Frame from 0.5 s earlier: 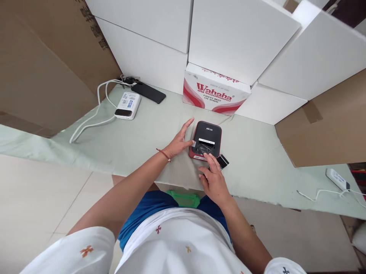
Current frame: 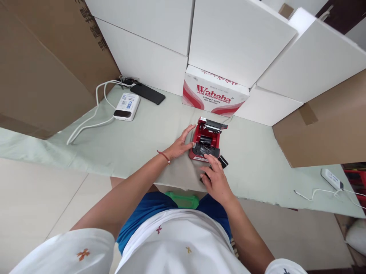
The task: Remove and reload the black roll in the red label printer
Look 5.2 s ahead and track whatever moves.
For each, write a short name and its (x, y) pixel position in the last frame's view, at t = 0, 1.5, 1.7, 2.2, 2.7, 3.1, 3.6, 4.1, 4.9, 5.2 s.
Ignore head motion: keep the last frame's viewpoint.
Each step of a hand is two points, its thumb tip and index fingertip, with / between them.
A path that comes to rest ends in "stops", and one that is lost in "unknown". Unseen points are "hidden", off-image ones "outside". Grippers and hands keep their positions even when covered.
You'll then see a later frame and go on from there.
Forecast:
black roll with white core: (205, 141) (229, 172) (221, 176) stops
black roll with white core: (222, 162) (222, 162) (213, 167) (203, 140) (203, 137) (200, 140) stops
left hand: (196, 143)/(195, 126) (159, 131)/(160, 123) stops
right hand: (204, 174)/(198, 169) (232, 162)/(232, 159) (222, 165)/(219, 160) (213, 141)/(210, 134) (210, 138)/(207, 132) (211, 131)/(208, 128) (216, 136)/(209, 129) (215, 147)/(205, 141) (201, 151)/(194, 146) (201, 150)/(196, 151)

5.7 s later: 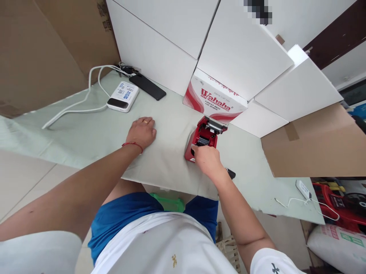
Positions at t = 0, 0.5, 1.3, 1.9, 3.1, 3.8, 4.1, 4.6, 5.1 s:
black roll with white core: (230, 174) (230, 174) (230, 174) (226, 181) (203, 140) (203, 141) (203, 144) stops
black roll with white core: (203, 142) (202, 142) (222, 149) (209, 175) stops
right hand: (198, 154)/(193, 156) (207, 142)/(205, 138) (227, 149)/(227, 147) (229, 169)/(227, 165) (207, 142)/(201, 137) (204, 143)/(200, 134) (205, 166)/(202, 153) (204, 174)/(196, 166) (211, 157)/(206, 149)

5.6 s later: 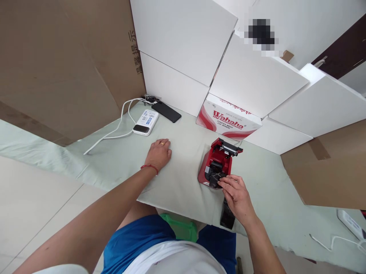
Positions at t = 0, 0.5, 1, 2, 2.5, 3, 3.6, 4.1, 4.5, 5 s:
black roll with white core: (216, 170) (216, 167) (216, 167) (216, 167) (216, 167) (216, 167) (216, 167) (214, 162) (241, 195) (228, 207)
black roll with white core: (228, 215) (228, 215) (228, 215) (228, 215) (228, 215) (228, 215) (228, 215) (228, 215) (228, 215) (229, 202)
right hand: (223, 187)/(216, 183) (230, 175)/(224, 172) (230, 149)/(226, 145) (223, 172)/(212, 167) (216, 181)/(205, 176) (211, 180)/(203, 178) (229, 163)/(224, 162) (221, 166)/(219, 158) (253, 190)/(252, 186) (238, 190)/(233, 184)

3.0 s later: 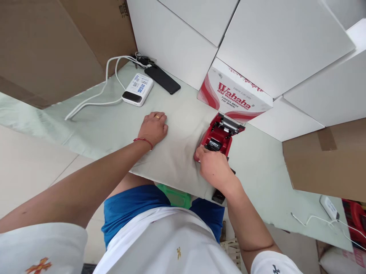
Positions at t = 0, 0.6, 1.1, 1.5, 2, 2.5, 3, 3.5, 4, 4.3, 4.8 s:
red label printer with black lid: (216, 141) (216, 141) (216, 141) (216, 141) (216, 141) (216, 141) (216, 141) (216, 141) (212, 148) stops
black roll with white core: (214, 145) (214, 145) (213, 143) (238, 179) (223, 194) stops
black roll with white core: (218, 196) (218, 196) (218, 196) (218, 196) (223, 183) (221, 171) (214, 149) stops
right hand: (206, 160)/(198, 157) (228, 146)/(223, 143) (219, 147)/(218, 139) (249, 174)/(248, 169) (232, 172)/(229, 165) (231, 164)/(226, 157) (220, 144)/(219, 138) (224, 137)/(219, 133) (228, 143)/(225, 134) (227, 153)/(215, 145) (225, 153)/(214, 146)

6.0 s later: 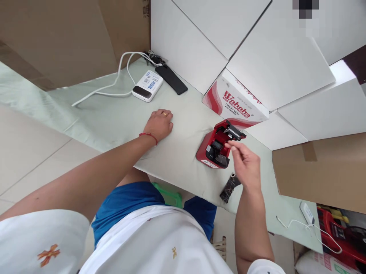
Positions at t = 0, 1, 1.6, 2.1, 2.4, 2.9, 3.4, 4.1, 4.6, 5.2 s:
black roll with white core: (230, 186) (230, 186) (231, 185) (231, 184) (238, 189) (219, 146) (216, 149) (216, 146) stops
black roll with white core: (216, 148) (216, 147) (227, 185) (217, 183) stops
right hand: (229, 147)/(223, 143) (218, 147)/(217, 142) (230, 180)/(227, 176) (235, 179)/(233, 172) (237, 189)/(231, 183) (220, 149)/(217, 143) (217, 148)/(213, 142) (232, 135)/(235, 126) (229, 156)/(219, 146) (224, 167)/(212, 155)

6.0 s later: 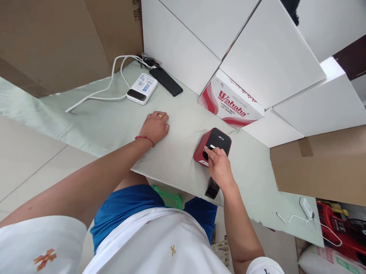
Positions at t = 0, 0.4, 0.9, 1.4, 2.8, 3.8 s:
black roll with white core: (214, 146) (214, 146) (214, 146) (215, 146) (242, 174) (242, 174)
black roll with white core: (213, 188) (213, 188) (213, 188) (213, 188) (213, 181) (214, 145)
right hand: (210, 155)/(202, 148) (210, 154)/(203, 153) (214, 152)/(207, 151) (216, 148)/(214, 142) (218, 179)/(214, 173) (219, 142)/(215, 137)

